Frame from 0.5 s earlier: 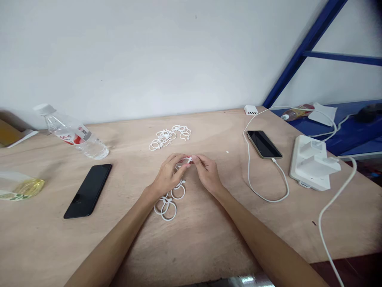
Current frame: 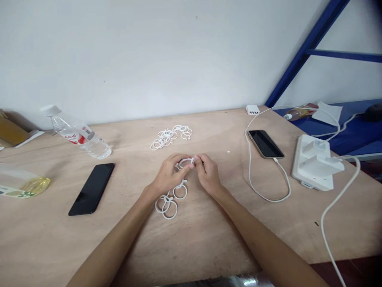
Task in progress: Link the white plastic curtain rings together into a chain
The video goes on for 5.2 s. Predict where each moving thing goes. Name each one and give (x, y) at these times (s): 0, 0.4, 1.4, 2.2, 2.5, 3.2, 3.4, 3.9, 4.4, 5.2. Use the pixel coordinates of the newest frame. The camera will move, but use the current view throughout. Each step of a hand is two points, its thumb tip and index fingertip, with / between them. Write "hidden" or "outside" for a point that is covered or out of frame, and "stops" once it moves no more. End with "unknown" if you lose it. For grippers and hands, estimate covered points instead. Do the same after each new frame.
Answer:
white plastic curtain ring: (186, 163) (176, 170) (176, 170) (176, 170) hidden hidden hidden hidden hidden hidden
white plastic curtain ring: (156, 146) (155, 147) (161, 149) (150, 149) (184, 159) (183, 162) (177, 168) (177, 168) hidden hidden
white plastic curtain ring: hidden hidden (165, 147) (165, 151) (165, 151) (165, 151) (165, 151) (164, 153) (162, 140) (186, 159)
left hand: (192, 164)/(192, 158) (155, 152)/(155, 146) (158, 149)/(151, 160) (150, 146)/(154, 154) (188, 161)/(190, 169) (190, 164)/(185, 165) (169, 150)/(169, 150) (166, 156)/(168, 154) (160, 145)/(162, 145) (192, 162)/(189, 160)
right hand: (196, 157)/(194, 164) (185, 164)/(180, 169) (185, 164)/(182, 166) (186, 163)/(183, 166) (196, 154)/(188, 154) (192, 158)/(192, 167) (186, 164)/(182, 166) (184, 166)/(180, 165) (186, 163)/(182, 162) (194, 154)/(191, 158)

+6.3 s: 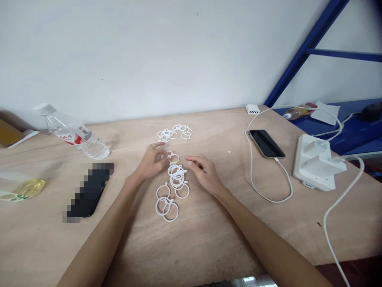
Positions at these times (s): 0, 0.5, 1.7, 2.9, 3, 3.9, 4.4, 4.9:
white plastic curtain ring: (168, 155) (185, 162) (190, 164) hidden hidden hidden hidden hidden
white plastic curtain ring: hidden hidden hidden (168, 147) (169, 147) (191, 158) (188, 151) (186, 159)
left hand: (168, 157)/(168, 158) (190, 166)/(189, 159) (192, 165)/(188, 170) (162, 146)/(163, 144) (171, 147)/(166, 143) (194, 157)/(193, 148) (194, 156)/(194, 149) (191, 160)/(195, 154)
right hand: (190, 161)/(184, 160) (191, 159)/(185, 158) (193, 157)/(194, 168) (189, 160)/(184, 160) (189, 160)/(184, 159) (191, 159)/(186, 163) (193, 158)/(195, 153) (198, 153)/(192, 153)

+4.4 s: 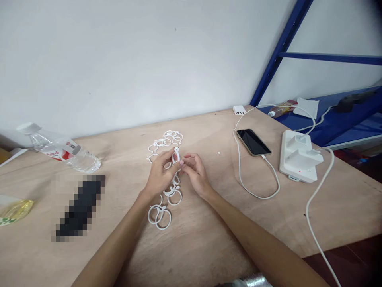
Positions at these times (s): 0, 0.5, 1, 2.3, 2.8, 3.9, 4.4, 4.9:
white plastic curtain ring: (176, 157) (175, 165) (176, 163) (181, 166) (174, 167) hidden hidden hidden
white plastic curtain ring: (153, 159) (153, 159) (153, 159) (153, 159) (154, 162) (152, 168) stops
left hand: (182, 161)/(183, 154) (179, 166)/(183, 159) (187, 164)/(184, 155) (175, 156)/(178, 159) (162, 161)/(154, 165) (180, 167)/(183, 172) (185, 165)/(190, 164) (182, 165)/(184, 162)
right hand: (181, 164)/(183, 158) (186, 158)/(181, 159) (186, 157)/(184, 163) (188, 157)/(189, 171) (176, 166)/(178, 172) (189, 156)/(184, 160) (186, 159)/(184, 161) (185, 160)/(182, 162)

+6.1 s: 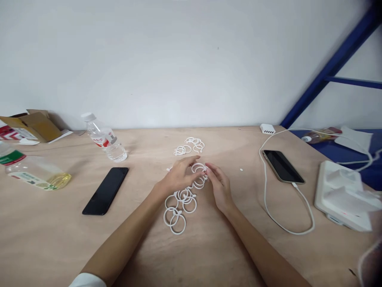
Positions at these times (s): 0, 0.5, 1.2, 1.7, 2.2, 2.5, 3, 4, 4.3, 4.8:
white plastic curtain ring: (178, 151) (178, 151) (180, 158) (180, 158) (176, 159) (189, 161) (196, 164) (177, 159) (181, 160) (180, 161)
white plastic curtain ring: hidden hidden hidden hidden (178, 162) (190, 163) (185, 163) (177, 161) (182, 162) (183, 164)
white plastic curtain ring: hidden hidden (191, 153) (201, 158) stops
left hand: (204, 173)/(201, 159) (212, 177)/(210, 175) (179, 162)/(179, 161) (174, 157)/(177, 156) (169, 156)/(173, 158) (181, 163)/(185, 162) (190, 166)/(196, 167) (171, 158)/(175, 157) (176, 160)/(178, 160) (171, 157)/(177, 156)
right hand: (207, 169)/(205, 164) (213, 167)/(209, 179) (200, 174)/(195, 173) (200, 174)/(197, 172) (201, 173)/(198, 172) stops

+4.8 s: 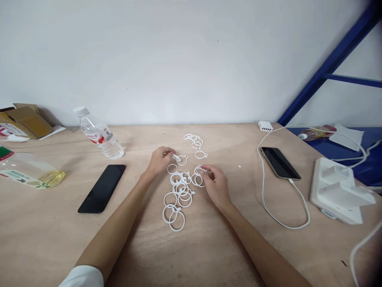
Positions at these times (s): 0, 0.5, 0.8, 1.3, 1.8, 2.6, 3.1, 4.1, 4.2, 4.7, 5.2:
white plastic curtain ring: (178, 158) (170, 158) (174, 159) (173, 157) (169, 158) (199, 166) (200, 172) (198, 171) (198, 171) (198, 171) (197, 179)
white plastic curtain ring: (182, 161) (174, 166) (175, 166) (175, 163) (177, 163) hidden hidden hidden hidden hidden (178, 163)
left hand: (170, 154)/(176, 154) (166, 153)/(171, 151) (171, 156)/(174, 152) (169, 154)/(171, 151) (166, 156)/(170, 154) (206, 165)/(202, 159) (205, 164)/(206, 169) (202, 164)/(204, 166) (203, 164)/(204, 166) (205, 164)/(202, 168) (175, 156)/(175, 154)
right hand: (202, 170)/(200, 168) (202, 170)/(200, 168) (201, 170)/(199, 169) (201, 171)/(199, 169) (201, 171)/(198, 169) (194, 177)/(197, 168) (194, 177)/(196, 167) (195, 178)/(197, 166) (195, 178)/(197, 167) (195, 179)/(196, 170) (189, 186)/(191, 167)

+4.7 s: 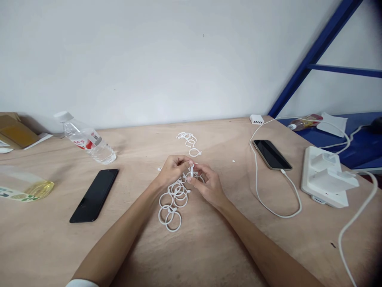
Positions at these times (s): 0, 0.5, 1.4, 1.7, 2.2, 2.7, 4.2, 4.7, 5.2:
white plastic curtain ring: (192, 170) (191, 178) hidden hidden hidden hidden hidden hidden hidden
white plastic curtain ring: hidden (172, 163) (188, 167) (190, 168) (192, 168) (191, 169) hidden hidden hidden
white plastic curtain ring: (194, 152) (194, 152) (194, 152) (194, 152) (194, 152) (194, 152) (200, 166) (196, 167) (197, 168)
left hand: (197, 162)/(195, 166) (168, 156)/(168, 154) (189, 163)/(190, 163) (192, 165)/(195, 165) (200, 174)/(199, 173) (197, 173)/(197, 173) (201, 171)/(201, 163) (199, 170)/(199, 169) (192, 152)/(193, 155)
right hand: (189, 177)/(190, 169) (183, 185)/(184, 166) (194, 168)/(192, 162) (196, 167)/(193, 163) (199, 164)/(196, 166) (199, 165)/(197, 172) unknown

